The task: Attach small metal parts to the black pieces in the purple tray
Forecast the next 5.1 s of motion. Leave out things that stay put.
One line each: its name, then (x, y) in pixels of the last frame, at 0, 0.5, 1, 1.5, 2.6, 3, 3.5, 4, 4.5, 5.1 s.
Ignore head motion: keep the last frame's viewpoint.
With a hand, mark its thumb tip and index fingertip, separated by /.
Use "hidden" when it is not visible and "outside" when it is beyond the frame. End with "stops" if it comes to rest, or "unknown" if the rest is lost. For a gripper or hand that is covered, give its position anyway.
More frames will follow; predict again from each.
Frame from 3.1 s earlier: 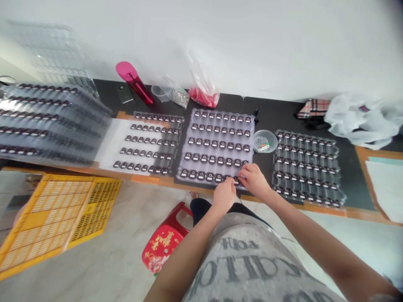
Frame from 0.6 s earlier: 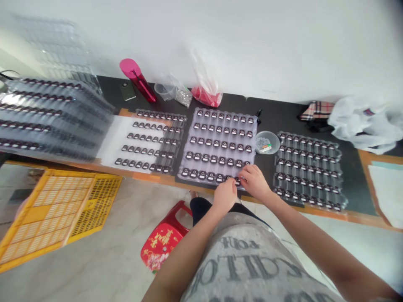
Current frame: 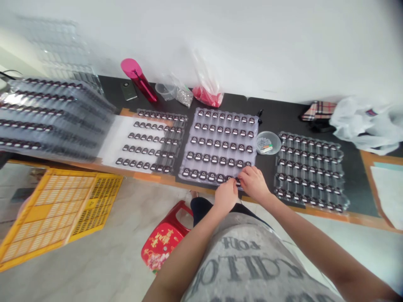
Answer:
left hand: (234, 184)/(236, 183) (235, 184)/(236, 183) (235, 183)/(236, 183) (234, 184)/(236, 183) (234, 184)/(237, 183) (235, 184)/(236, 183) (235, 183)/(237, 183) (235, 184)/(236, 183) (235, 184)/(238, 183) (229, 196)/(234, 197)
right hand: (242, 179)/(240, 179) (242, 177)/(241, 178) (241, 178)/(241, 179) (242, 177)/(241, 178) (242, 178)/(241, 178) (241, 179)/(240, 179) (241, 179)/(240, 179) (241, 178)/(241, 179) (244, 176)/(242, 178) (251, 186)/(246, 186)

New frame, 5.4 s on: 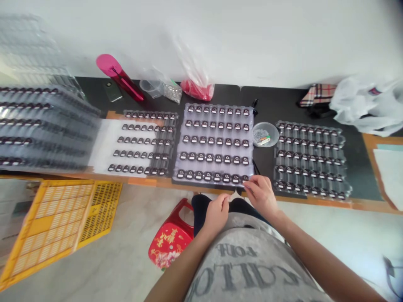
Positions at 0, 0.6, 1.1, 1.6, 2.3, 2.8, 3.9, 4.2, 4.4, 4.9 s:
left hand: (227, 199)/(232, 199) (229, 198)/(233, 198) (229, 197)/(234, 198) (229, 197)/(234, 198) (229, 198)/(233, 198) (229, 198)/(233, 198) (232, 190)/(236, 187) (233, 184)/(235, 182) stops
right hand: (249, 187)/(243, 185) (245, 184)/(240, 178) (242, 184)/(238, 178) (242, 184)/(237, 178) (243, 184)/(240, 178) (243, 177)/(239, 176) (238, 175)/(237, 177) stops

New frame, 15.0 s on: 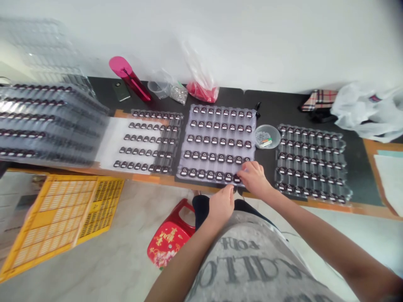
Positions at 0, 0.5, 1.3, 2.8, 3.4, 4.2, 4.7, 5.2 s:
left hand: (231, 192)/(233, 189) (230, 194)/(234, 192) (210, 194)/(214, 200) (194, 192)/(197, 198) (195, 190)/(197, 196) (195, 191)/(197, 197) (205, 188)/(204, 194) (211, 186)/(212, 188)
right hand: (242, 176)/(240, 177) (244, 182)/(243, 180) (235, 186)/(240, 180) (236, 180)/(240, 178) stops

